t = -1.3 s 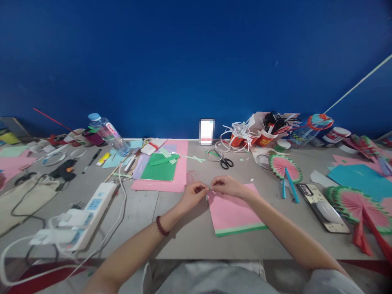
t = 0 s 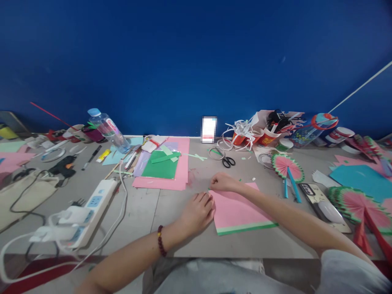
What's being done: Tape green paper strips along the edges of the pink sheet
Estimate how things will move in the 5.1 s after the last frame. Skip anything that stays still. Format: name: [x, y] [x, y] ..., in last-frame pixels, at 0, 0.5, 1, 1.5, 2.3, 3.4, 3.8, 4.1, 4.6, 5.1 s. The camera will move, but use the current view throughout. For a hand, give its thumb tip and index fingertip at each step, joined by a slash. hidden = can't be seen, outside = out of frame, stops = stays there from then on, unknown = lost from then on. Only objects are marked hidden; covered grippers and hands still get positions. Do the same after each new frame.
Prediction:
left hand: [212, 210]/[215, 203] [212, 210]/[216, 203] [211, 210]/[214, 203] [211, 209]/[214, 202] [212, 213]/[214, 202] [212, 212]/[216, 199] [217, 208]/[217, 191] stops
right hand: [212, 188]/[214, 191] [212, 189]/[216, 191] [213, 189]/[214, 191] [213, 189]/[214, 191] [214, 189]/[214, 193] [224, 189]/[223, 188] stops

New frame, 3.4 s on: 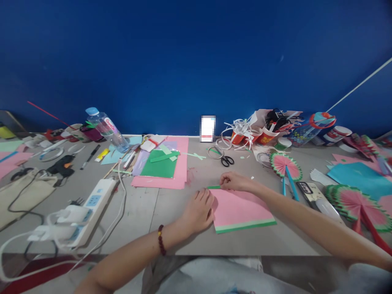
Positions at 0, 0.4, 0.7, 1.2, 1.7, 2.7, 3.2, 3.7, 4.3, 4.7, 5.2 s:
long green paper strip: [216, 188] [217, 187] [217, 187] [217, 187] [216, 187] [218, 187] [223, 185] stops
left hand: [211, 210]/[214, 198] [216, 206]/[215, 190] [215, 206]/[214, 190] [214, 206]/[214, 191] [215, 206]/[214, 190] [218, 205]/[217, 192] [224, 208]/[223, 191] stops
right hand: [222, 188]/[222, 187] [223, 187]/[223, 187] [223, 187]/[223, 186] [225, 187]/[224, 187] [224, 187]/[223, 187] [225, 186]/[224, 185] [228, 186]/[230, 184] stops

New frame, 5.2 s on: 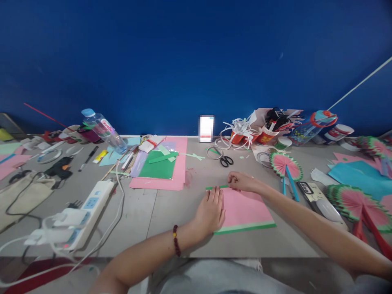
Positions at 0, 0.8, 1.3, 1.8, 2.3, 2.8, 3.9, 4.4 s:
left hand: [224, 210]/[222, 192] [224, 209]/[223, 192] [224, 209]/[223, 191] [224, 209]/[223, 192] [226, 208]/[224, 192] [233, 211]/[229, 194] [234, 210]/[231, 191] [234, 211]/[233, 192]

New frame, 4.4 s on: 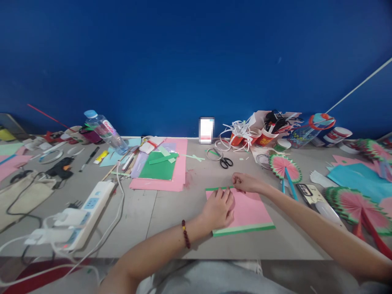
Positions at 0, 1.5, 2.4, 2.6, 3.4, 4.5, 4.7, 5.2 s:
pink sheet with green edging: [238, 210] [235, 210] [224, 210] [221, 207] stops
long green paper strip: [222, 188] [224, 188] [203, 210] [201, 213] [203, 209] stops
short green paper strip: [213, 150] [213, 150] [213, 150] [213, 150] [212, 149] [203, 169] [205, 172] [204, 178]
left hand: [233, 212]/[232, 193] [222, 209]/[219, 193] [204, 180]/[209, 178] [208, 188]/[212, 182] [197, 177]/[205, 174] [204, 176]/[201, 184] [203, 176]/[204, 181] [200, 177]/[202, 176]
right hand: [236, 187]/[234, 184] [240, 199]/[233, 187] [223, 194]/[209, 187] [220, 172]/[212, 167] [214, 151]/[212, 152] [204, 165]/[204, 166] [205, 165]/[207, 167] [205, 188]/[202, 189]

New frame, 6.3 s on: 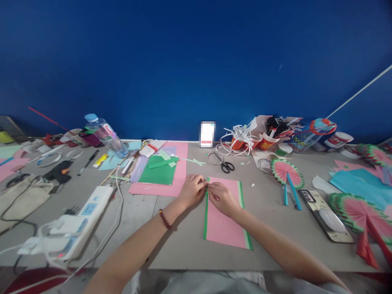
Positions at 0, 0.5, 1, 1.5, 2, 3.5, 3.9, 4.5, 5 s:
short green paper strip: [208, 184] [208, 183] [208, 184] [208, 183] [208, 182] [201, 175] [204, 178] stops
thin white tape roll: [215, 158] [215, 158] [215, 158] [215, 158] [215, 158] [214, 159] [203, 165] stops
left hand: [205, 186]/[209, 185] [204, 186]/[209, 183] [205, 186]/[208, 185] [204, 186]/[209, 184] [204, 186]/[209, 183] [200, 179]/[199, 182] [201, 182]/[201, 185] stops
right hand: [211, 192]/[205, 192] [211, 191]/[206, 191] [211, 194]/[205, 195] [211, 195]/[206, 190] [208, 192]/[208, 192] [219, 164]/[215, 165] [209, 174]/[206, 172] stops

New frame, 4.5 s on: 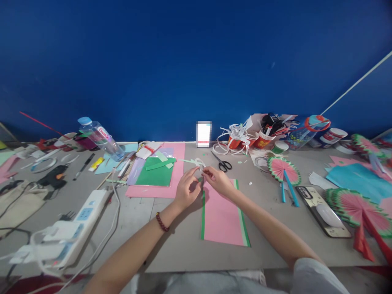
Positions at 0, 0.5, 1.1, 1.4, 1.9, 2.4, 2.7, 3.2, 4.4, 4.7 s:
short green paper strip: [200, 180] [200, 179] [201, 181] [199, 173] [202, 162] [197, 159] [199, 161] [202, 164] stops
thin white tape roll: [200, 165] [201, 165] [206, 167] [212, 164] [220, 168] [211, 178] [212, 179] [215, 180] stops
left hand: [198, 183]/[199, 186] [199, 182]/[197, 186] [201, 184]/[199, 187] [200, 175]/[197, 180] [204, 159]/[199, 157] [197, 158]/[195, 160] [198, 164]/[200, 166] [201, 166]/[203, 168] stops
right hand: [205, 175]/[202, 173] [205, 174]/[203, 174] [206, 174]/[203, 174] [212, 168]/[210, 169] [224, 155]/[226, 157] [197, 167]/[202, 172] [201, 167]/[205, 174] stops

